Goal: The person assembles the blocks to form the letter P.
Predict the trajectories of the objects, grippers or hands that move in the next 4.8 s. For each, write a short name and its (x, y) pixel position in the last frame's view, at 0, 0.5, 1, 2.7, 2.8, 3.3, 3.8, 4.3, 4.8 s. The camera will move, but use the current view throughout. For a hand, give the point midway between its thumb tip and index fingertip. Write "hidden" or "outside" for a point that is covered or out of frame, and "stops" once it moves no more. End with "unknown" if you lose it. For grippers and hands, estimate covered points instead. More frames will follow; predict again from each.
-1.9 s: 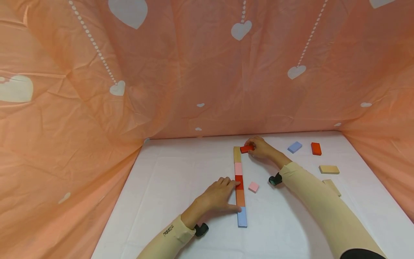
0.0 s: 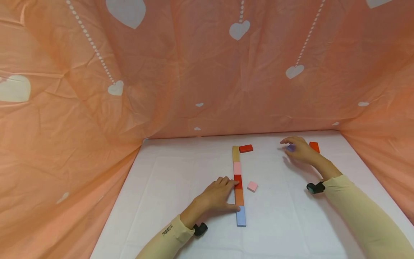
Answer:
light blue rectangular block: (292, 147) (293, 147) (293, 147) (273, 149) (272, 149) (266, 148) (262, 148) stops
right hand: (281, 148) (289, 147) (289, 148) (271, 150) (270, 150) (264, 149) (260, 149) stops

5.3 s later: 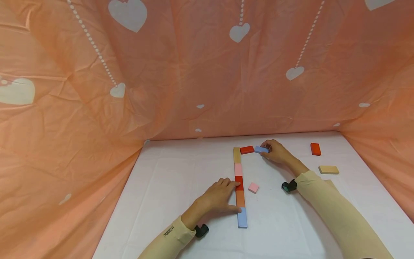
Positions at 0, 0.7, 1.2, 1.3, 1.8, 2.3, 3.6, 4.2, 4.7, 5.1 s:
orange-red rectangular block: (316, 149) (316, 149) (316, 149) (316, 149) (316, 149) (316, 149) (314, 149) (305, 150) (293, 152) (286, 154)
right hand: (259, 151) (259, 151) (267, 148) (270, 148) (286, 148) (300, 147) (311, 151) (300, 151) (288, 153) (281, 156)

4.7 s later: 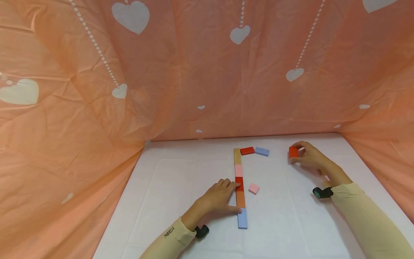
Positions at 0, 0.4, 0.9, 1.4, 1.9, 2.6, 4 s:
orange-red rectangular block: (293, 153) (286, 155) (279, 157) (275, 159) stops
right hand: (288, 154) (282, 157) (274, 159) (271, 160) stops

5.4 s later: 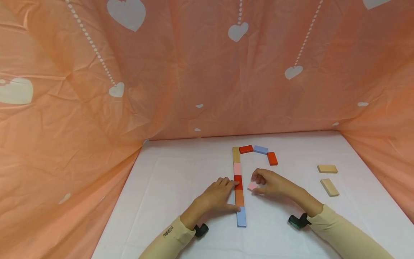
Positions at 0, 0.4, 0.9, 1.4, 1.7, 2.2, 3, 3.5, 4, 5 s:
small pink square block: (253, 186) (253, 186) (252, 184) (249, 176) (247, 174) stops
right hand: (250, 188) (250, 190) (250, 186) (247, 179) (245, 176) (243, 174) (243, 174) (243, 173) (249, 172) (291, 170)

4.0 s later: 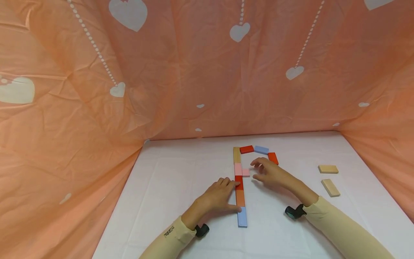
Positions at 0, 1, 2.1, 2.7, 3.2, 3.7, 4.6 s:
pale wooden block: (331, 187) hidden (330, 186) (330, 186) (323, 182) (306, 176) (279, 170)
right hand: (250, 172) (292, 170) (325, 183) (328, 187) (321, 182) (302, 178) (274, 172)

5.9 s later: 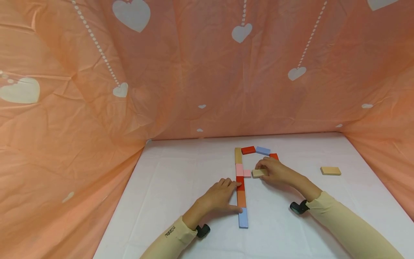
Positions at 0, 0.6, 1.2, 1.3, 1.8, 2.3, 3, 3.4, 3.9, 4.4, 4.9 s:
right hand: (257, 175) (255, 174) (255, 175) (255, 175) (255, 174) (267, 170) (299, 169) (315, 168) (327, 170) stops

